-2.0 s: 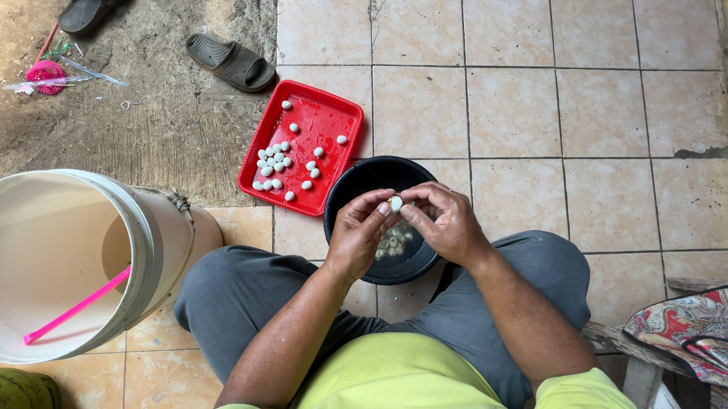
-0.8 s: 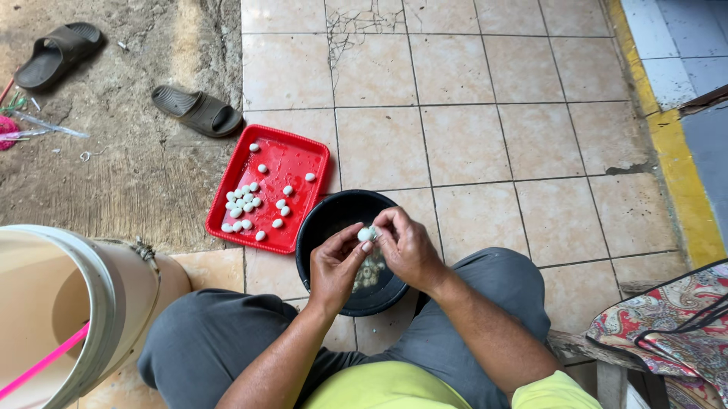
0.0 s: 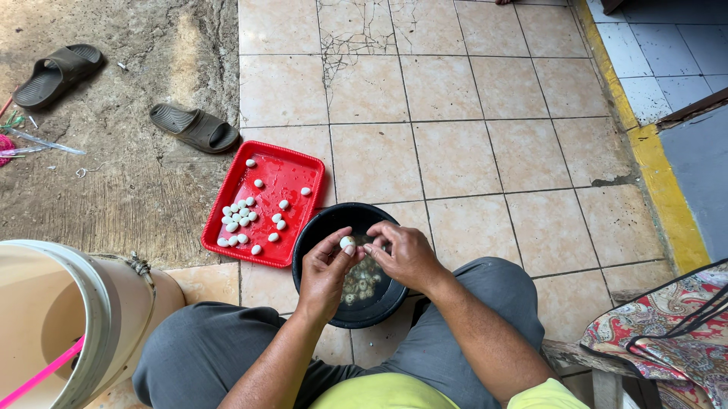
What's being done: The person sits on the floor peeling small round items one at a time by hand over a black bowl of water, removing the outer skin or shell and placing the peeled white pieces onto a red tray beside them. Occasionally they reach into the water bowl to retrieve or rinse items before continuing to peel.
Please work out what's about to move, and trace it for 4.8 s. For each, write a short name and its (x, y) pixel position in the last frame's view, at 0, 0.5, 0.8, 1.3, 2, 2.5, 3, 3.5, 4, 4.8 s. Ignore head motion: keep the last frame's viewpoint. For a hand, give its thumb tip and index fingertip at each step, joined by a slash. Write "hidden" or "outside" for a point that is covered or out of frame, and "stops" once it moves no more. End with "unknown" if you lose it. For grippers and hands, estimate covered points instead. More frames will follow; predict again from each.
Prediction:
small white quail egg: (347, 243) (347, 251) (335, 253) (331, 252) (327, 255) (331, 247) (352, 250) (359, 259) (339, 249) (314, 237)
left hand: (349, 246)/(351, 229) (351, 260)/(349, 242) (342, 262)/(336, 242) (338, 263)/(333, 243) (335, 262)/(331, 246) (322, 249)/(333, 235) (346, 255)/(349, 241) (356, 262)/(357, 247) (281, 217)/(281, 219) (364, 229)/(367, 218)
right hand: (372, 248)/(375, 237) (354, 247)/(350, 243) (343, 250)/(339, 246) (337, 251)/(334, 242) (338, 248)/(332, 239) (357, 232)/(352, 228) (360, 254)/(364, 240) (377, 250)/(374, 243) (367, 281)/(359, 280) (370, 278)/(364, 274)

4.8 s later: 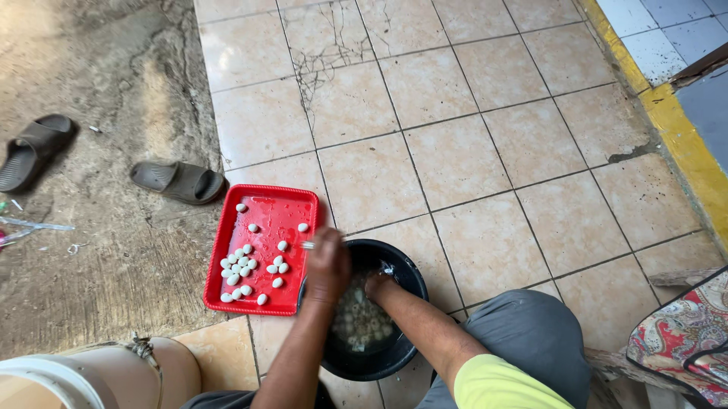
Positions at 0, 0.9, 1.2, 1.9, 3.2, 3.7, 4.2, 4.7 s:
left hand: (339, 243)/(339, 231) (375, 288)/(372, 272) (382, 303)/(379, 289) (371, 266)/(377, 262) (403, 248)/(405, 246) (403, 242)/(404, 241) stops
right hand: (366, 292)/(360, 287) (366, 301)/(362, 295) (360, 320)/(353, 314) (357, 333)/(347, 326) (354, 317)/(343, 300) (358, 311)/(348, 292) (357, 312)/(349, 295) (361, 310)/(354, 295)

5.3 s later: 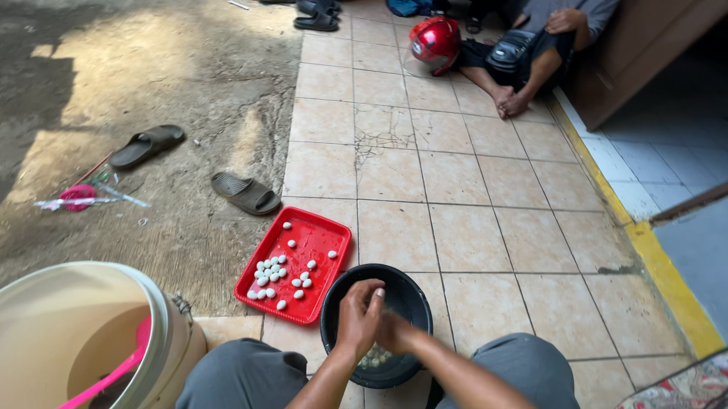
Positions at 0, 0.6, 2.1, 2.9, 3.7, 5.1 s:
left hand: (379, 292)/(381, 285) (383, 305)/(383, 296) (380, 304)/(379, 293) (381, 315)/(380, 302) (386, 314)/(383, 303) (372, 306)/(375, 300)
right hand: (371, 332)/(364, 324) (390, 299)/(391, 299) (387, 308)/(382, 299) stops

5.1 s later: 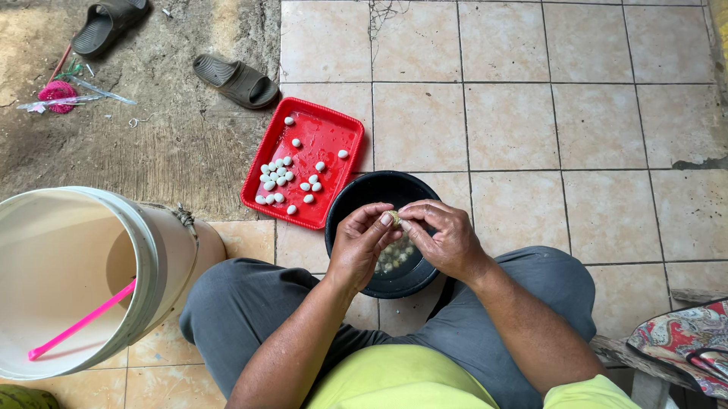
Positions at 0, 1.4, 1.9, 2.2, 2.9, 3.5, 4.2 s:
right hand: (405, 224)/(401, 213) (405, 229)/(401, 219) (410, 224)/(407, 217) (424, 211)/(415, 210) (413, 215)/(407, 208) (417, 215)/(409, 208) (404, 220)/(397, 213)

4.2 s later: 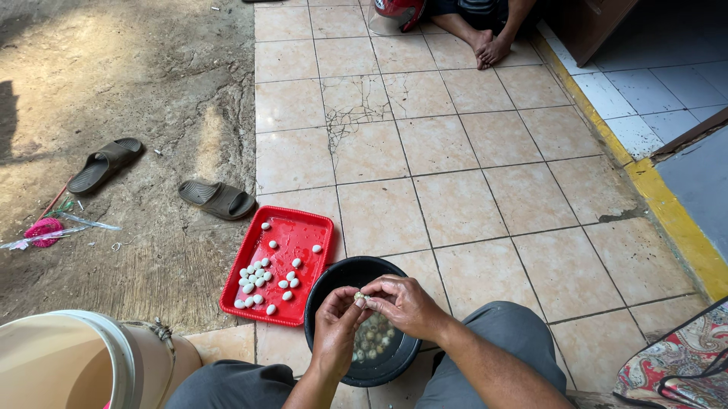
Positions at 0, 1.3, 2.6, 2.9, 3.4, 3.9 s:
left hand: (361, 299)/(359, 292) (370, 303)/(369, 290) (342, 293)/(342, 284) (363, 304)/(369, 294) (366, 307)/(361, 294) (364, 307)/(359, 295)
right hand: (369, 300)/(363, 295) (380, 293)/(371, 286) (368, 318)/(366, 306) (370, 310)/(364, 294) (369, 300)/(366, 290) (372, 297)/(369, 286)

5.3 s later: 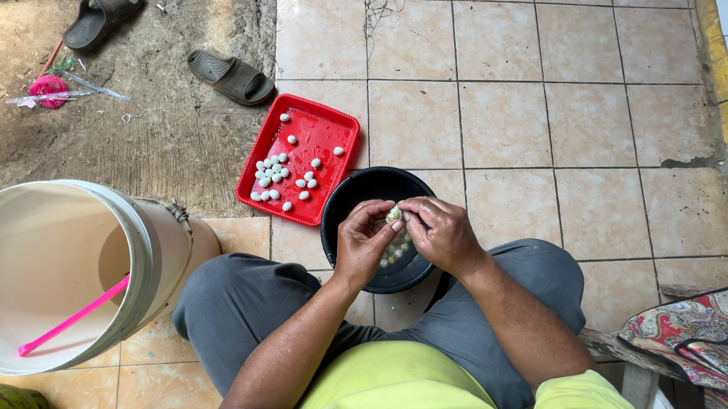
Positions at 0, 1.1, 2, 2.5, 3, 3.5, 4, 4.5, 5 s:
small quail egg: (394, 216) (393, 213) (382, 214) (347, 203) (321, 194) (301, 187) stops
left hand: (399, 225)/(394, 207) (388, 216)/(395, 204) (379, 209)/(388, 200) (294, 174)/(303, 180) (292, 166)/(293, 171) (378, 233)/(376, 224) (397, 229)/(392, 213) (412, 236)/(408, 222) (423, 238)/(418, 224)
right hand: (406, 213)/(402, 203) (411, 209)/(411, 200) (423, 205)/(412, 199) (390, 221)/(379, 213) (380, 234)/(379, 234) (389, 241)/(388, 231) (364, 256)/(361, 249) (358, 255)/(350, 229) (355, 241)/(345, 238)

